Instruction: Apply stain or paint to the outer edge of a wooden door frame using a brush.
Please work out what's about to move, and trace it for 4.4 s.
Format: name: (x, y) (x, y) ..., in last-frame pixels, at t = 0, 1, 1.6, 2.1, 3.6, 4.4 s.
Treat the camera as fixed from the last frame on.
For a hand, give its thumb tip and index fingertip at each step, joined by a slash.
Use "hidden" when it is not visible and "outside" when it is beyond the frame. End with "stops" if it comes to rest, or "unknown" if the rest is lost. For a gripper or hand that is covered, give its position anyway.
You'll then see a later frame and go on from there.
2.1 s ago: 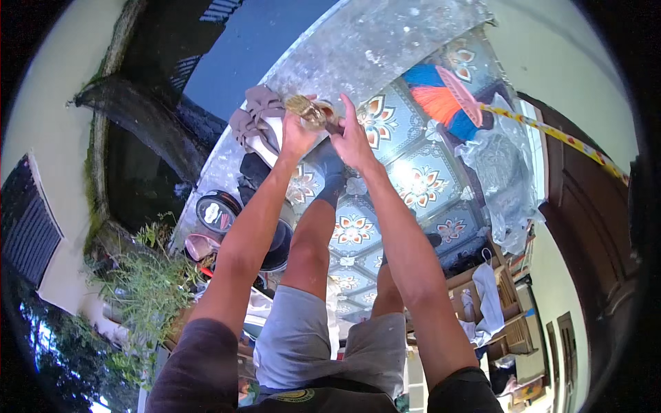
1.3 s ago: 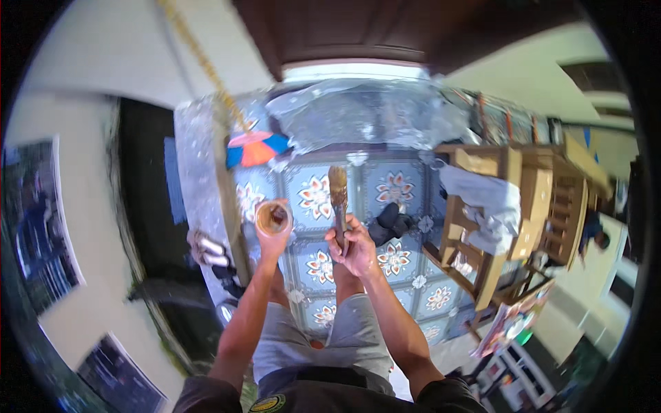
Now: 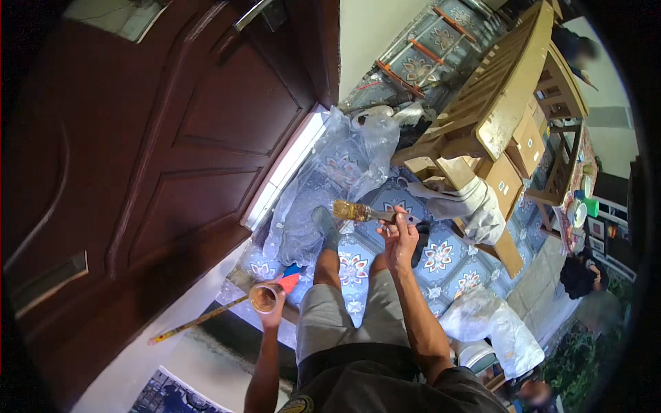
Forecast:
paintbrush with purple-tipped handle: (374, 215) (373, 147) (372, 100) (353, 62) (360, 78) (356, 62)
clear plastic cup of wood stain: (264, 298) (295, 163) (291, 143) (257, 140) (279, 128) (282, 118)
left hand: (284, 293)/(271, 285) (318, 171)/(308, 151) (316, 152)/(303, 132) (278, 146)/(270, 126) (300, 138)/(293, 117) (303, 128)/(291, 109)
right hand: (401, 218)/(397, 210) (392, 154)/(387, 153) (387, 106)/(389, 107) (364, 67)/(368, 69) (373, 85)/(376, 87) (373, 70)/(374, 72)

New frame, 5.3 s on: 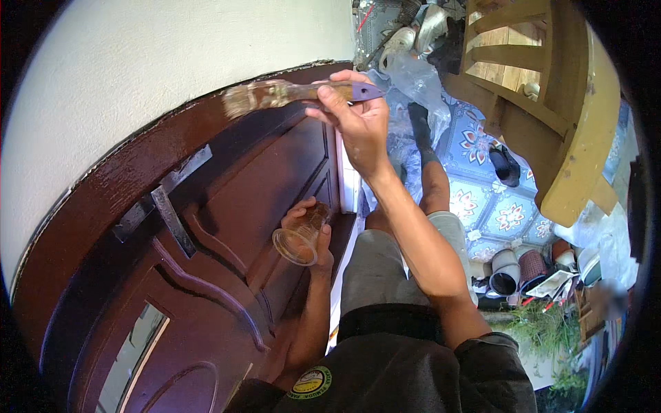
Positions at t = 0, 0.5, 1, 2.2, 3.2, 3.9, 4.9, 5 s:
paintbrush with purple-tipped handle: (299, 93) (311, 103) (315, 104) (333, 83) (429, 178) (385, 214) (414, 167) (410, 160)
clear plastic cup of wood stain: (302, 235) (295, 240) (295, 242) (297, 233) (334, 164) (368, 173) (341, 157) (335, 155)
left hand: (329, 224)/(303, 209) (320, 227)/(296, 213) (318, 232)/(294, 216) (322, 222)/(298, 206) (361, 152)/(339, 137) (388, 156)/(367, 141) (375, 150)/(349, 131) (370, 146)/(343, 127)
right hand: (329, 93)/(334, 77) (334, 105)/(341, 91) (340, 105)/(346, 91) (336, 83)/(341, 78) (451, 209)/(475, 192) (407, 245)/(391, 230) (455, 171)/(452, 152) (448, 163)/(446, 145)

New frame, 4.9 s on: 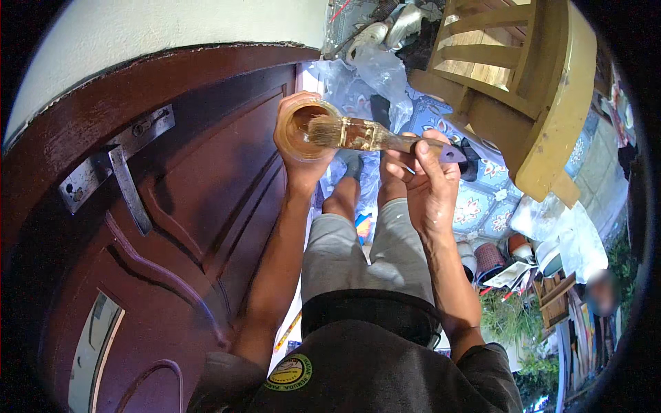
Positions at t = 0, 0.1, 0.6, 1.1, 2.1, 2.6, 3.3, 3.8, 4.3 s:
paintbrush with purple-tipped handle: (386, 141) (382, 135) (343, 66) (314, 63) (310, 70) (314, 57) (316, 55) (309, 63) (328, 65)
clear plastic cup of wood stain: (310, 131) (303, 129) (264, 136) (270, 157) (254, 179) (254, 181) (253, 186) (258, 189) (253, 193)
left hand: (344, 127)/(320, 104) (339, 123)/(315, 101) (292, 112)/(274, 104) (298, 135)/(275, 124) (282, 159)/(257, 152) (282, 161)/(255, 155) (278, 163)/(253, 159) (284, 167)/(259, 163) (279, 170)/(252, 167)
right hand: (428, 146)/(424, 130) (421, 139)/(418, 124) (367, 69)/(366, 63) (321, 61)/(327, 59) (317, 70)/(323, 65) (318, 57)/(325, 54) (328, 51)/(335, 50) (317, 60)/(325, 58) (330, 61)/(338, 59)

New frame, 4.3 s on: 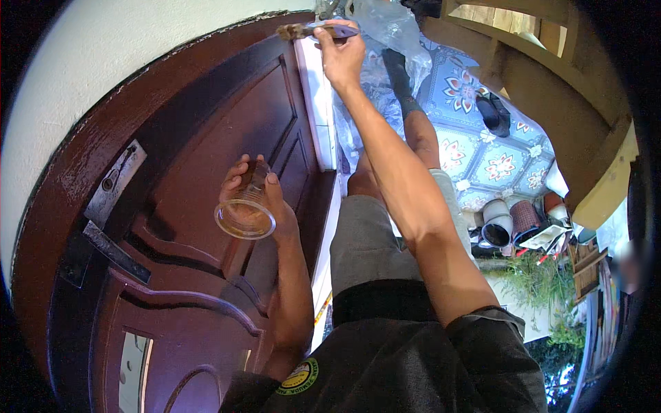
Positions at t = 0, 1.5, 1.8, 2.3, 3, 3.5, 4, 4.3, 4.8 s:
paintbrush with purple-tipped handle: (314, 31) (238, 133) (272, 95) (225, 135) (284, 67) (285, 62) (287, 63) (270, 92) (269, 99)
clear plastic cup of wood stain: (248, 206) (246, 233) (244, 229) (242, 226) (241, 225) (237, 219) (235, 216) stops
left hand: (274, 174)/(241, 178) (268, 202)/(238, 208) (265, 198)/(236, 207) (265, 196)/(233, 204) (262, 192)/(233, 200) (260, 188)/(229, 194) (259, 186)/(228, 190) stops
right hand: (315, 26)/(326, 21) (254, 148)/(256, 134) (275, 106)/(278, 92) (238, 150)/(239, 137) (293, 76)/(292, 66) (294, 66)/(292, 59) (290, 69)/(290, 66) (281, 97)/(282, 91) (277, 107)/(279, 98)

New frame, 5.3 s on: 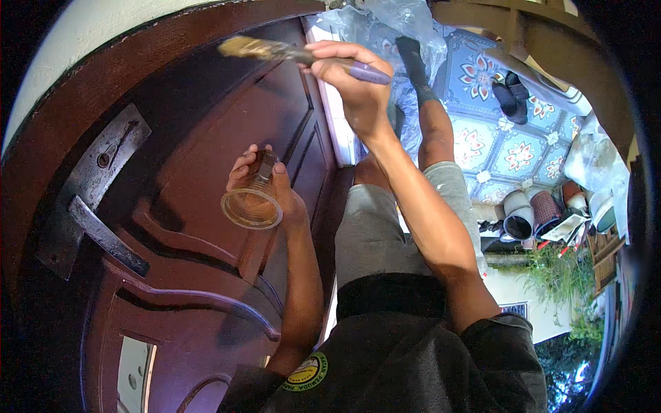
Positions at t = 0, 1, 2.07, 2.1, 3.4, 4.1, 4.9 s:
paintbrush with purple-tipped handle: (302, 57) (369, 58) (469, 175) (474, 188) (460, 253) (470, 241) (509, 178)
clear plastic cup of wood stain: (254, 197) (272, 208) (334, 191) (340, 192) (420, 196) (433, 191) (422, 169)
left hand: (280, 163)/(247, 169) (297, 174)/(263, 176) (375, 175)/(339, 163) (379, 174)/(343, 163) (442, 165)/(413, 154) (453, 164)/(427, 150) (447, 155)/(419, 135)
right hand: (315, 64)/(315, 53) (385, 62)/(381, 52) (502, 184)/(504, 148) (505, 200)/(511, 162) (480, 274)/(475, 270) (482, 253)/(486, 248) (549, 180)/(543, 170)

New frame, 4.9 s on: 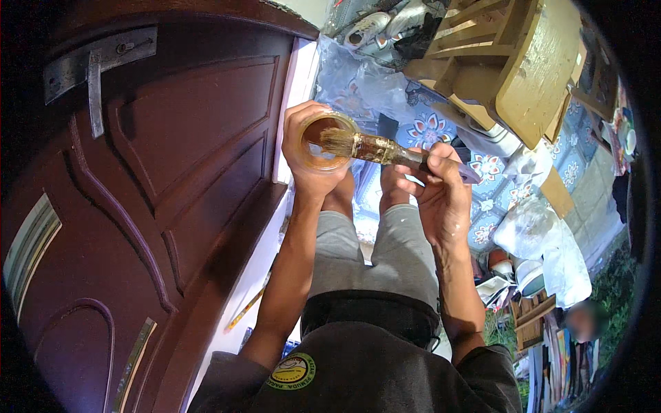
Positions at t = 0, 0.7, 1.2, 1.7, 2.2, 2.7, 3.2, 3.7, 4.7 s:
paintbrush with purple-tipped handle: (399, 156) (390, 168) (397, 165) (395, 169) (367, 129) (337, 41) (314, 25) (311, 21) (326, 34)
clear plastic cup of wood stain: (327, 141) (320, 144) (328, 144) (331, 144) (300, 133) (282, 106) (284, 109) (278, 117) (275, 115)
left hand: (353, 141)/(330, 110) (347, 135)/(324, 112) (357, 135)/(332, 111) (361, 139)/(334, 110) (339, 128)/(307, 101) (301, 101)/(275, 89) (304, 101)/(280, 91) (302, 110)/(275, 101) (293, 110)/(270, 99)
right hand: (437, 160)/(433, 155) (415, 186)/(420, 166) (426, 183)/(432, 158) (420, 191)/(419, 181) (415, 129)/(406, 109) (359, 44)/(362, 39) (326, 24)/(330, 19) (331, 22)/(334, 18) (333, 32)/(338, 29)

